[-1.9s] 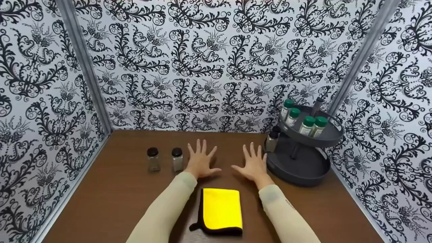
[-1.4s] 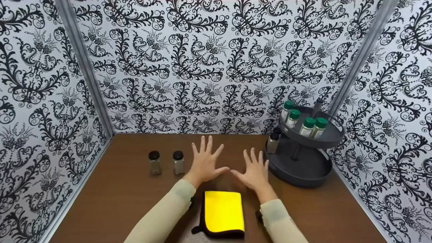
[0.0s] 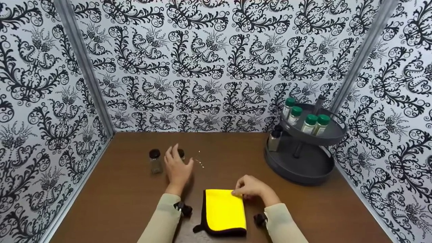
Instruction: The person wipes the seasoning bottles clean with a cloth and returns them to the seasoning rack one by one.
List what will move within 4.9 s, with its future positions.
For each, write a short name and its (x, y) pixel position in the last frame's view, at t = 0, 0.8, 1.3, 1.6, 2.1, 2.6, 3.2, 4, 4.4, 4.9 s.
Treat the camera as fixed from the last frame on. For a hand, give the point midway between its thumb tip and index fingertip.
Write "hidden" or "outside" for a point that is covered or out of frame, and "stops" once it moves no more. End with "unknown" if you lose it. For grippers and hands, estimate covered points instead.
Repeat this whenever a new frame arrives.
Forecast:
black-capped glass seasoning bottle: (181, 157) (179, 159) (179, 158) (179, 158) (179, 158) (182, 159) (195, 159) (220, 165) (219, 165) (217, 168)
yellow cloth with black trim: (224, 211) (225, 209) (225, 207) (225, 207) (225, 199) (226, 183) (236, 164) (236, 157) (234, 156) (226, 158)
left hand: (186, 153) (182, 159) (180, 159) (180, 160) (181, 160) (187, 160) (200, 161) (225, 168) (224, 169) (220, 171)
right hand: (236, 196) (235, 195) (235, 194) (235, 194) (236, 185) (241, 173) (249, 162) (241, 160) (234, 162) (230, 168)

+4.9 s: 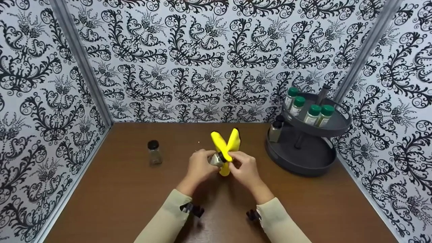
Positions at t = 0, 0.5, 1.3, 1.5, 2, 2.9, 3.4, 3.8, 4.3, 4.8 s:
yellow cloth with black trim: (226, 149) (224, 153) (226, 156) (226, 157) (227, 158) (229, 159) (227, 159) (227, 157) (230, 158) (229, 165)

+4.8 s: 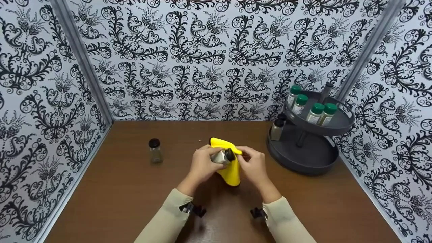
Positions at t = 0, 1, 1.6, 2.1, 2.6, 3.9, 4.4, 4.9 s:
yellow cloth with black trim: (230, 164) (230, 161) (234, 166) (233, 164) (231, 163) (235, 161) (233, 155) (230, 157)
right hand: (236, 153) (233, 159) (238, 154) (239, 154) (234, 158) (243, 148) (240, 149) (235, 153)

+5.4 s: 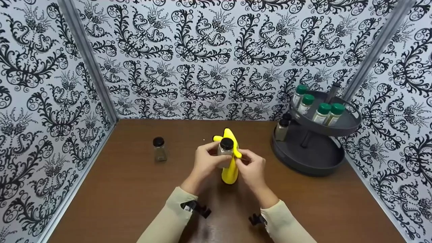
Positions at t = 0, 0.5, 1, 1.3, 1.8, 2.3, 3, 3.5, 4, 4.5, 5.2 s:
black-capped glass seasoning bottle: (225, 151) (221, 149) (219, 148) (221, 149) (223, 151) (227, 153) (228, 155) (226, 153) (222, 150) (216, 147) (223, 151)
yellow cloth with black trim: (232, 159) (226, 170) (223, 172) (226, 172) (231, 170) (235, 166) (237, 161) (235, 160) (230, 165) (221, 171) (229, 172)
left hand: (230, 151) (225, 147) (223, 145) (225, 146) (228, 149) (232, 152) (233, 153) (231, 152) (226, 149) (220, 144) (227, 149)
right hand: (236, 156) (231, 160) (230, 162) (232, 161) (234, 158) (239, 156) (239, 153) (237, 156) (233, 159) (228, 163) (234, 158)

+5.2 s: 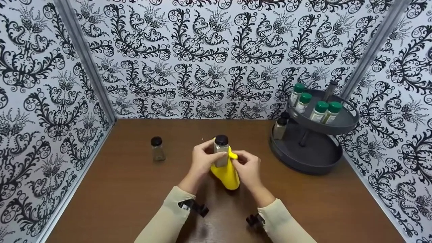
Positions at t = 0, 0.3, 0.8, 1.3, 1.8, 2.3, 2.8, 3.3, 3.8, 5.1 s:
yellow cloth with black trim: (227, 171) (232, 168) (235, 163) (233, 161) (229, 165) (222, 170) (224, 172) (230, 169) (235, 162) (221, 171)
left hand: (224, 148) (228, 150) (231, 153) (230, 152) (226, 148) (221, 144) (223, 145) (227, 149) (232, 153) (219, 144)

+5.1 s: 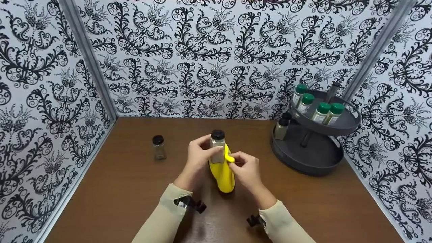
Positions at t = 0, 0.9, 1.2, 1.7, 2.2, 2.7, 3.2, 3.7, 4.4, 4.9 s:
black-capped glass seasoning bottle: (217, 146) (222, 149) (226, 152) (229, 154) (222, 150) (217, 147) (222, 150) (226, 153) (226, 153) (221, 149)
yellow cloth with black trim: (223, 171) (230, 170) (235, 163) (239, 155) (231, 164) (219, 172) (225, 173) (234, 164) (234, 160) (223, 173)
left hand: (221, 143) (227, 147) (231, 150) (233, 152) (227, 148) (221, 143) (226, 147) (231, 151) (231, 151) (224, 145)
right hand: (229, 161) (234, 156) (239, 152) (244, 148) (233, 156) (226, 162) (231, 159) (239, 153) (237, 153) (230, 161)

